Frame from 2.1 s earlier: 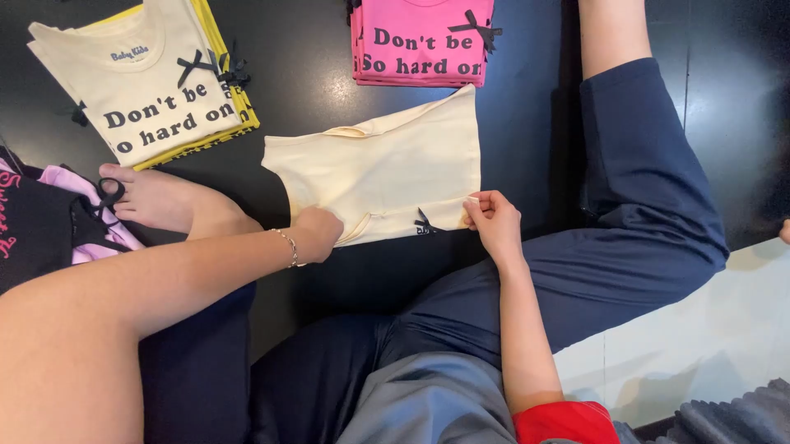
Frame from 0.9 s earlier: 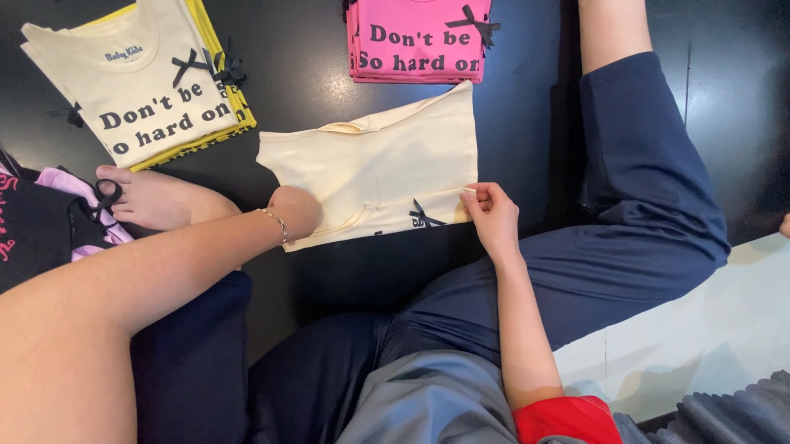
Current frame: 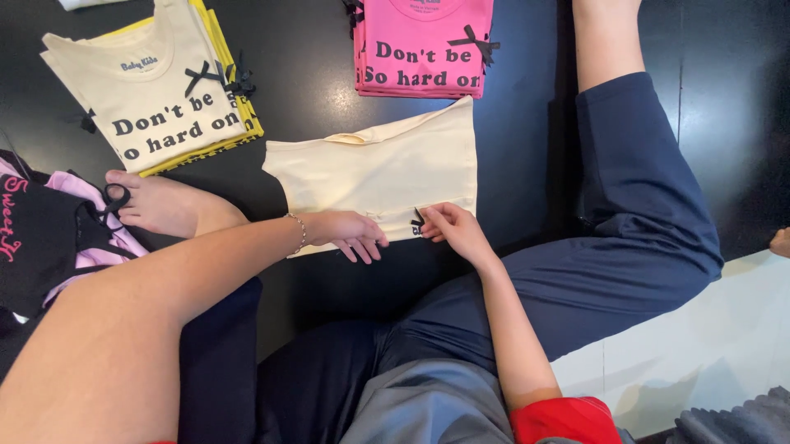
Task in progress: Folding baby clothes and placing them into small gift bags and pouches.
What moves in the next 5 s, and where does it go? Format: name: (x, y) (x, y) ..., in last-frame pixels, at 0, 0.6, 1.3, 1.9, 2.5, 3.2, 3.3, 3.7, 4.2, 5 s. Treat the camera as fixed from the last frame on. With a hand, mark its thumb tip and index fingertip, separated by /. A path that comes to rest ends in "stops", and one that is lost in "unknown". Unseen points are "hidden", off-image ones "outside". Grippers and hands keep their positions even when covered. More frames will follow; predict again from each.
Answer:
left hand: (379, 234)/(381, 246) (365, 126)/(372, 150) (362, 154)/(363, 195) (278, 152)/(284, 134) (282, 149)/(285, 143) (278, 160)/(295, 147) (271, 167)/(294, 150) (287, 176)/(306, 141) (320, 210)/(337, 160) (366, 204)/(386, 167)
right hand: (429, 210)/(423, 213) (438, 197)/(428, 203) (465, 157)/(460, 169) (460, 158)/(458, 168) (478, 157)/(477, 166) (480, 152)/(483, 147) (473, 152)/(469, 141) (417, 161)/(409, 149) (416, 167)/(403, 164) (404, 166)/(424, 133)

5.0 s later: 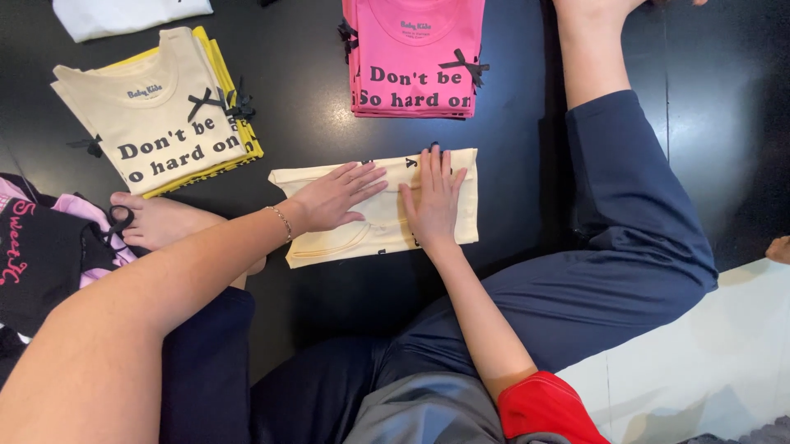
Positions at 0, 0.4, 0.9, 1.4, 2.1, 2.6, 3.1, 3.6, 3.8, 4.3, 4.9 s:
cream printed baby tank top: (381, 207) (383, 207) (383, 207) (381, 207) (383, 207) (443, 189) (395, 192) (397, 189) (398, 188) stops
left hand: (366, 219)/(386, 182) (360, 223)/(383, 188) (359, 223)/(381, 190) (358, 221)/(380, 191) (352, 218)/(372, 186) (346, 211)/(361, 165) (338, 210)/(357, 168) (360, 180)/(370, 126) (358, 179)/(374, 145) (361, 191)/(372, 155) (347, 204)/(354, 164)
right hand: (403, 181)/(422, 150) (410, 180)/(441, 151) (415, 176)/(457, 152) (454, 173)/(478, 174) (458, 174)/(473, 175) (526, 159)/(519, 151) (430, 171)/(421, 156) (418, 173)/(410, 155) (411, 172)/(402, 153) (376, 174)/(370, 155) (366, 180)/(359, 156)

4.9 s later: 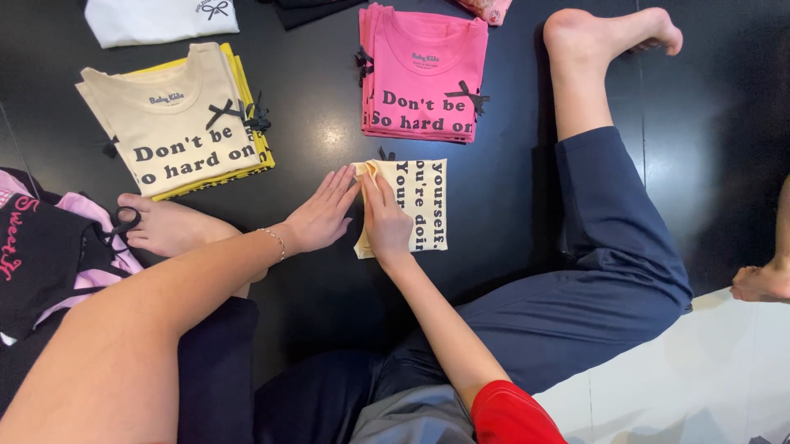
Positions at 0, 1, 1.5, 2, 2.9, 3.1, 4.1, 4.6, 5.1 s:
cream printed baby tank top: (405, 206) (403, 207) (406, 207) (404, 205) (388, 269) (388, 255) (393, 221) stops
left hand: (349, 218)/(359, 181) (348, 216)/(348, 196) (352, 182)/(376, 169) (358, 177)/(376, 166) (340, 254)/(335, 255) (352, 222)/(351, 226) (363, 263)/(368, 178) (351, 268)/(372, 178) (329, 182)/(319, 168)
right hand: (369, 196)/(365, 173) (372, 246)/(372, 227) (363, 264)/(370, 247) (363, 248)/(366, 248) (444, 248)/(441, 244) (440, 220)/(436, 217) (388, 262)/(426, 184) (399, 276)/(419, 188) (422, 222)/(449, 206)

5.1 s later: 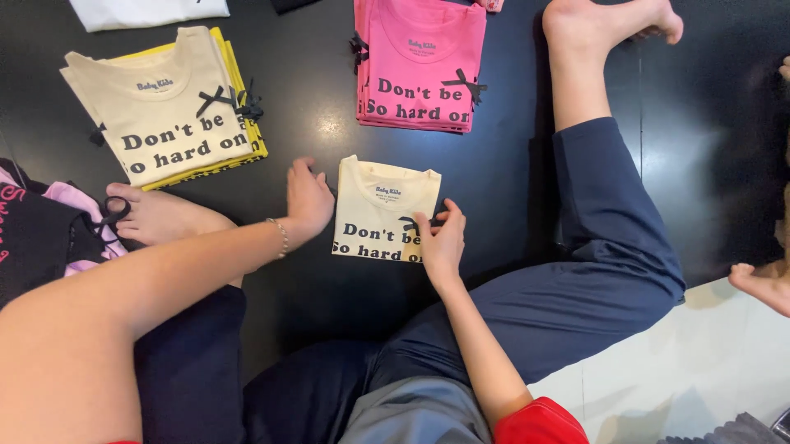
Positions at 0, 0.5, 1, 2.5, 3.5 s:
cream printed baby tank top: (385, 212) (381, 213) (373, 216) (173, 111) (164, 119)
left hand: (323, 177)/(312, 163) (350, 191)/(338, 192) (346, 188)/(332, 177) (114, 126)/(94, 117) (150, 197)/(82, 74)
right hand: (418, 217)/(445, 200) (404, 218)/(419, 220) (397, 211)/(413, 192) (215, 95)/(225, 100) (241, 167)/(184, 45)

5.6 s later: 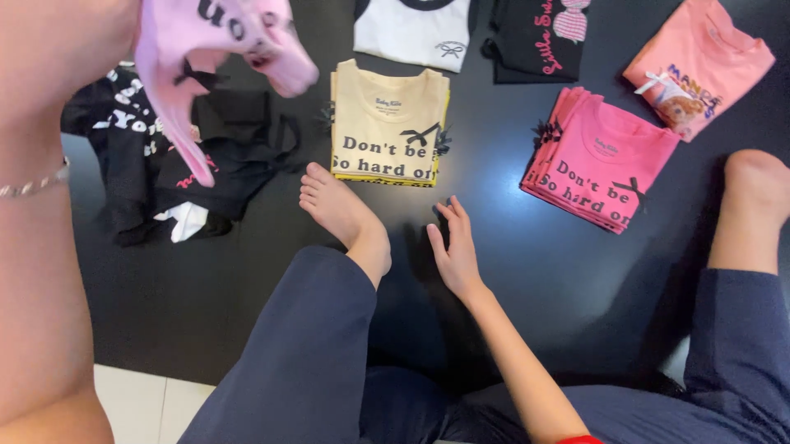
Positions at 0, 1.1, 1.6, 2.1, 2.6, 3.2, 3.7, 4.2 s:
light pink printed baby tank top: hidden (580, 293) (537, 277) (532, 276) (626, 279) (579, 258) (515, 272) (517, 273)
right hand: (431, 230)/(440, 207) (595, 343)/(570, 322) (565, 339)/(548, 343) (573, 248)/(600, 252) (727, 301)/(725, 306) (610, 361)/(609, 340) (520, 379)/(530, 358) (539, 356)/(547, 356)

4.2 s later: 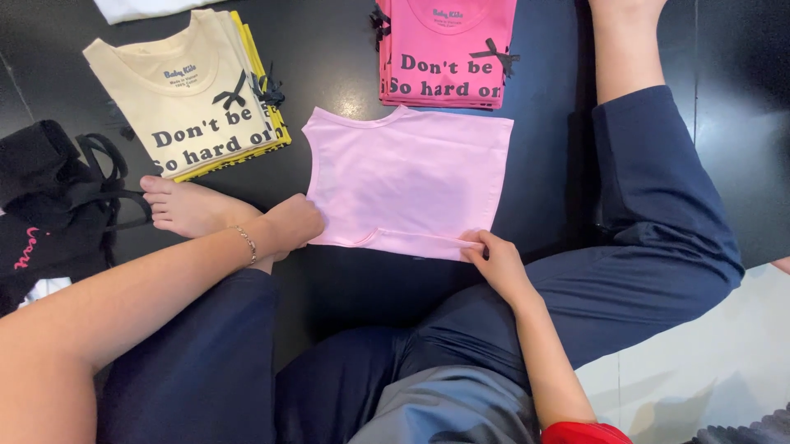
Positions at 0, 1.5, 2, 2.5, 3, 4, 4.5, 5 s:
left hand: (303, 242)/(302, 229) (306, 256)/(307, 220) (310, 230)/(308, 223) (313, 227)/(320, 220) (312, 226)/(308, 222) (314, 228)/(286, 221) (315, 229)/(287, 218) (327, 173)/(310, 165)
right hand: (463, 253)/(470, 250) (487, 221)/(494, 219) (490, 221)/(495, 220) (490, 224)/(495, 222) (489, 224)/(495, 224) (489, 227)/(492, 231) (429, 223)/(409, 223) (492, 127)/(496, 115)

